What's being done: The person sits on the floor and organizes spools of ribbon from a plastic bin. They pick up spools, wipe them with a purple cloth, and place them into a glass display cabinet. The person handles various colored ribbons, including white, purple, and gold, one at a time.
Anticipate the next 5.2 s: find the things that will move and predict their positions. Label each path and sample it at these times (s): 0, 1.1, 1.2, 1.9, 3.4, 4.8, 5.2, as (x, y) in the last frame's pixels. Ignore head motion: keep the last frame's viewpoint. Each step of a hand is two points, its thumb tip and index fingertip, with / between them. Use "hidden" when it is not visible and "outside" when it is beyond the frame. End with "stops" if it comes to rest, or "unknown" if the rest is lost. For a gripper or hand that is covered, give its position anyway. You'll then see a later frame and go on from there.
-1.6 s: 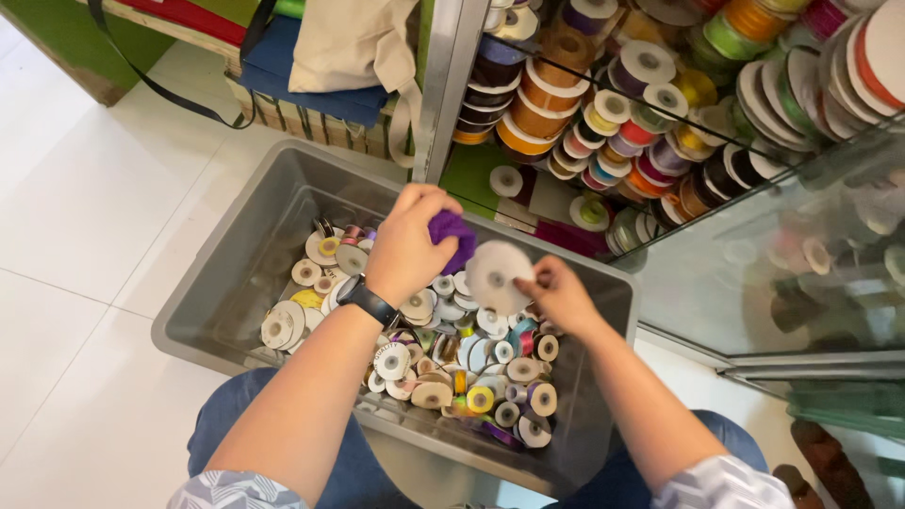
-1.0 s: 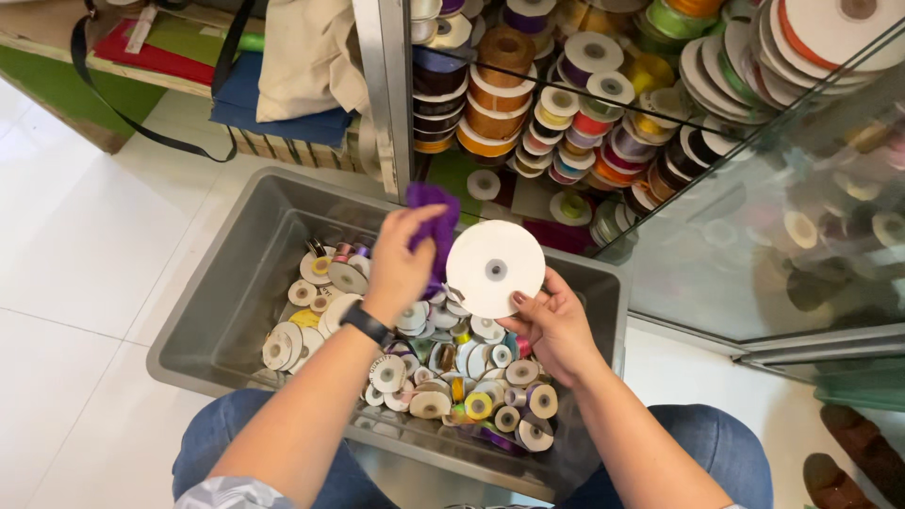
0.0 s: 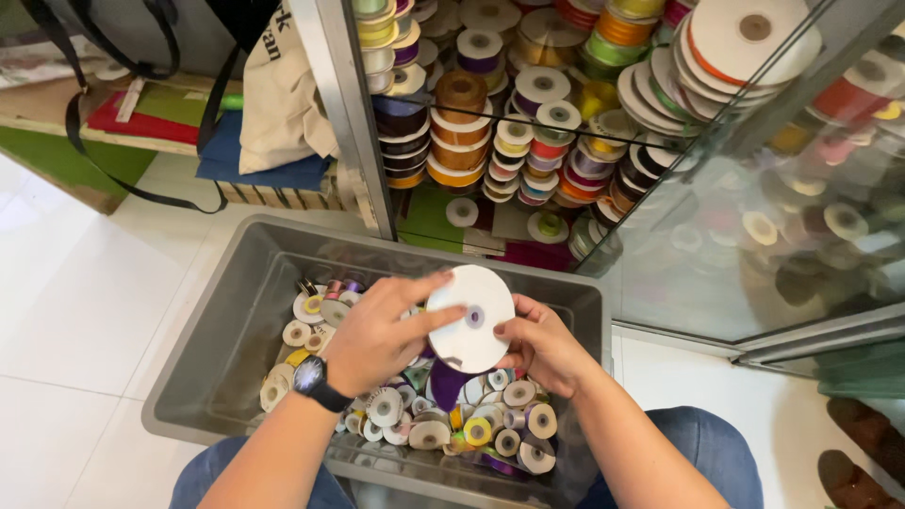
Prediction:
purple cloth: (448, 379) (474, 311) (471, 307) (378, 297) (401, 264) (496, 309) (489, 304)
large white ribbon spool: (471, 318) hidden hidden hidden hidden (525, 0) hidden
left hand: (435, 328)/(465, 313) (532, 32)/(522, 49) (532, 32)/(522, 49) (358, 306)/(385, 280) (376, 281)/(394, 245) (469, 351)/(479, 307) (471, 346)/(494, 314)
right hand: (497, 334)/(489, 317) (504, 316)/(490, 309) (505, 316)/(490, 308) (477, 360)/(477, 340) (481, 402)/(480, 405) (497, 320)/(501, 310) (492, 333)/(501, 317)

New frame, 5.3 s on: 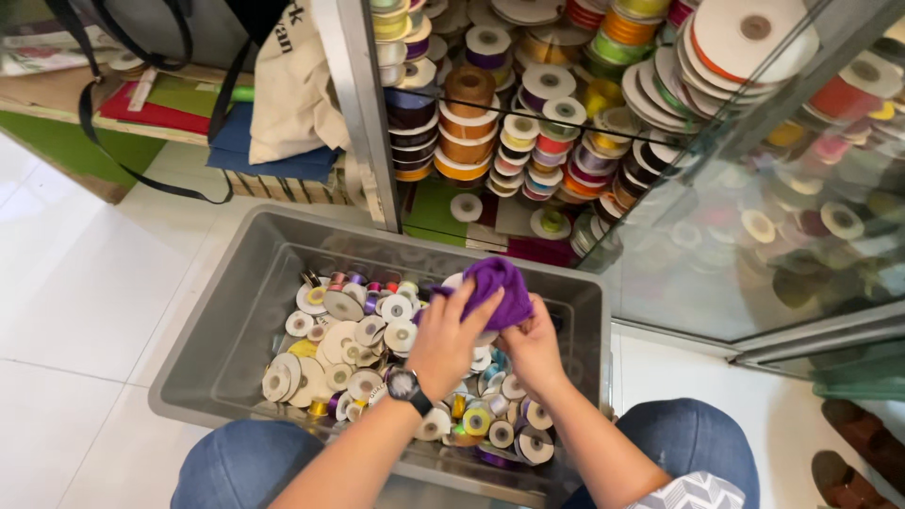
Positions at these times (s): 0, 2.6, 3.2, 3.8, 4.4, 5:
purple cloth: (495, 291) (481, 327) (442, 275) (364, 268) (420, 304) (432, 299)
white ribbon spool: (464, 297) hidden hidden hidden hidden outside
left hand: (474, 324)/(503, 292) (535, 106)/(535, 95) (451, 293)/(437, 269) (366, 270)/(353, 258) (422, 311)/(402, 299) (436, 327)/(434, 290)
right hand: (499, 321)/(512, 306) (503, 317)/(499, 295) (507, 318)/(499, 301) (456, 397)/(457, 385) (456, 358)/(449, 359) (481, 343)/(485, 342)

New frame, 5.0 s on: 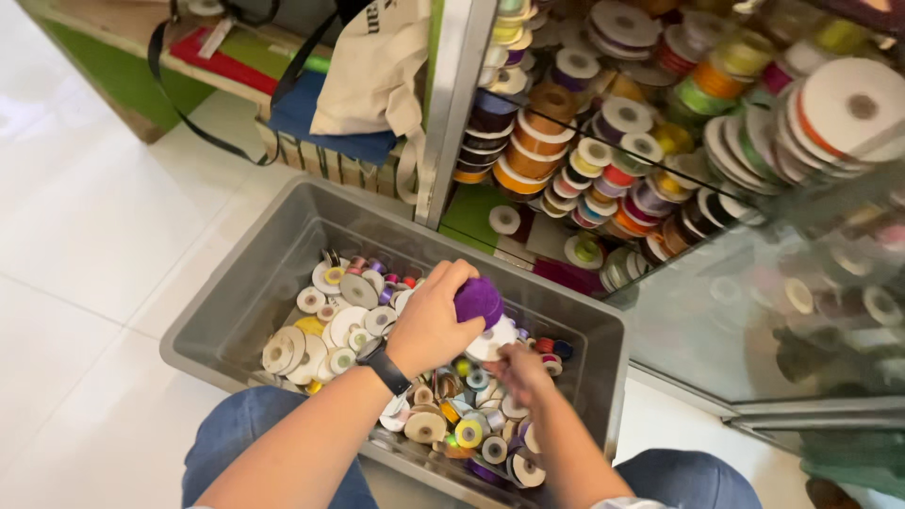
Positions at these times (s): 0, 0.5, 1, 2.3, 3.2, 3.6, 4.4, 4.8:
purple cloth: (478, 301) (524, 307) (452, 266) (505, 377) (502, 380) (481, 366) (442, 292) (458, 309)
white spool with thin brown ribbon: (491, 338) (522, 334) (541, 304) (513, 325) (650, 13) hidden hidden hidden
left hand: (478, 330)/(481, 293) (512, 338)/(537, 304) (472, 274)/(460, 247) (505, 324)/(503, 320) outside unknown
right hand: (497, 354)/(500, 354) (531, 357)/(534, 328) (557, 344)/(569, 305) (518, 337)/(519, 330) (494, 348)/(488, 336) (487, 358)/(484, 340) (542, 340)/(549, 321) (509, 345)/(517, 325)

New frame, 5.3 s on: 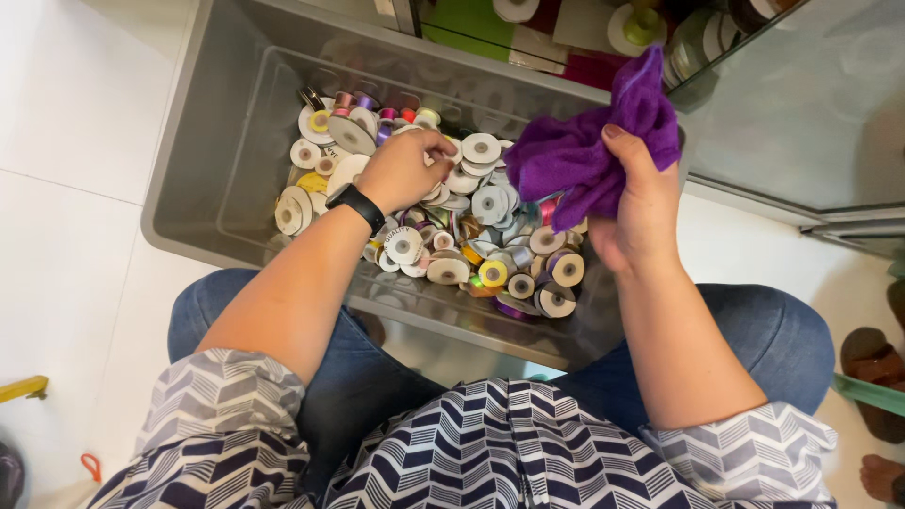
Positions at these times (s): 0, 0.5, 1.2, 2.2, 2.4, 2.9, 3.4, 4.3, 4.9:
purple cloth: (594, 148) (618, 143) (581, 148) (530, 212) (528, 218) (522, 220) (518, 219) (516, 228) (511, 245)
small gold ribbon spool: hidden hidden (486, 180) (523, 143) (514, 150) (521, 149) (519, 141) (480, 152) (491, 150)
left hand: (451, 174)/(459, 162) (461, 218)/(451, 202) (496, 202)/(494, 184) (464, 160)/(477, 147) (442, 139)/(455, 139) (474, 167)/(489, 167) (499, 185)/(486, 116) (489, 198)/(494, 123) (507, 196)/(508, 123)
right hand: (606, 138)/(625, 132) (620, 131)/(650, 127) (632, 110)/(613, 126) (523, 181)/(544, 130) (515, 184)/(533, 135) (517, 177)/(533, 132) (516, 179)/(527, 150) (519, 186)/(526, 168) (530, 190)/(514, 181)

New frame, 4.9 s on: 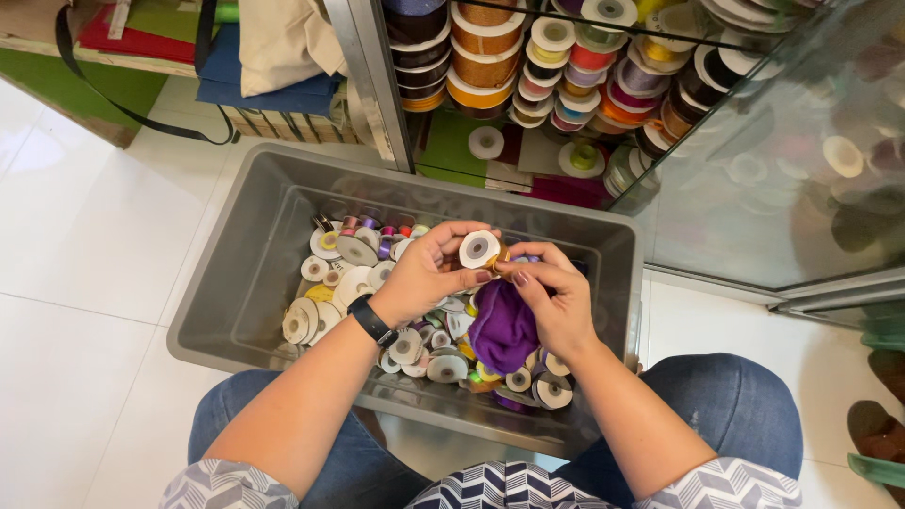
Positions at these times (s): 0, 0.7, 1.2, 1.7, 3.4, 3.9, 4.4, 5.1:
purple cloth: (503, 325) (502, 327) (503, 351) (502, 330) (541, 299) (538, 312) (553, 266) (416, 234)
small gold ribbon spool: (481, 252) (484, 265) (490, 268) (490, 267) hidden hidden hidden hidden
left hand: (496, 286)/(492, 232) (500, 298)/(490, 255) (497, 310)/(499, 250) (503, 306)/(490, 247) unknown
right hand: (514, 280)/(500, 274) (482, 297)/(498, 273) (510, 280)/(510, 253) (489, 301)/(502, 261) (588, 224)/(594, 189) (582, 230)/(573, 197) (616, 218)/(607, 208) (508, 279)/(513, 271)

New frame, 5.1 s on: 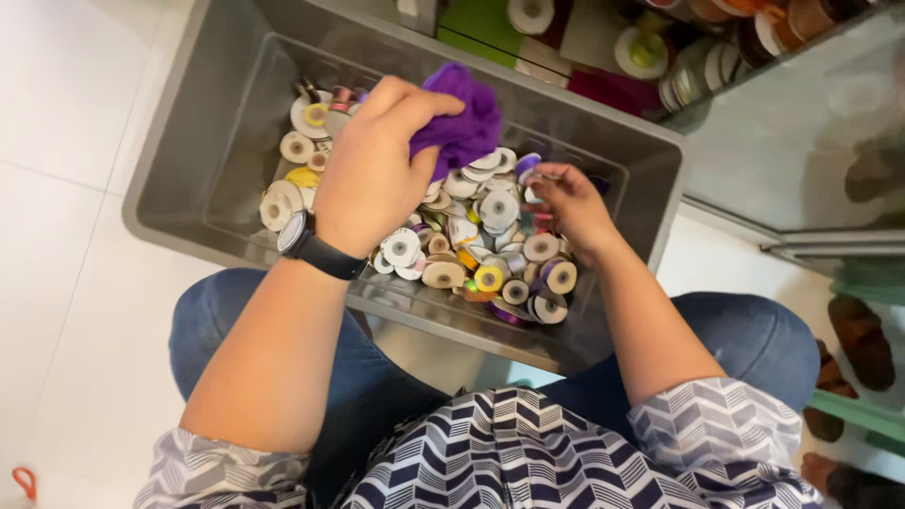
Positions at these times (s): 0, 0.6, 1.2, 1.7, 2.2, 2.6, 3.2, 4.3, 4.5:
purple cloth: (458, 119) (390, 64) (454, 99) (442, 84) (470, 87) (553, 157) (496, 117) (525, 159) (519, 150)
white spool with thin yellow ribbon: hidden hidden hidden (496, 173) (527, 126) (534, 137) (548, 159) (539, 181) (541, 185)
left hand: (423, 150)/(457, 115) (348, 99)/(355, 47) (418, 130)/(438, 85) (407, 113)/(424, 70) (439, 111)/(458, 66) (554, 229)/(568, 169) (491, 159)/(496, 113) (500, 173)/(522, 147) (553, 232)/(523, 139)
right hand: (536, 189)/(540, 180) (495, 232)/(502, 212) (497, 182)/(491, 181) (472, 193)/(478, 192) (542, 146)/(549, 132) (583, 174)/(557, 160) (589, 157)/(558, 153) (578, 164)/(560, 174) (568, 170)/(563, 174)

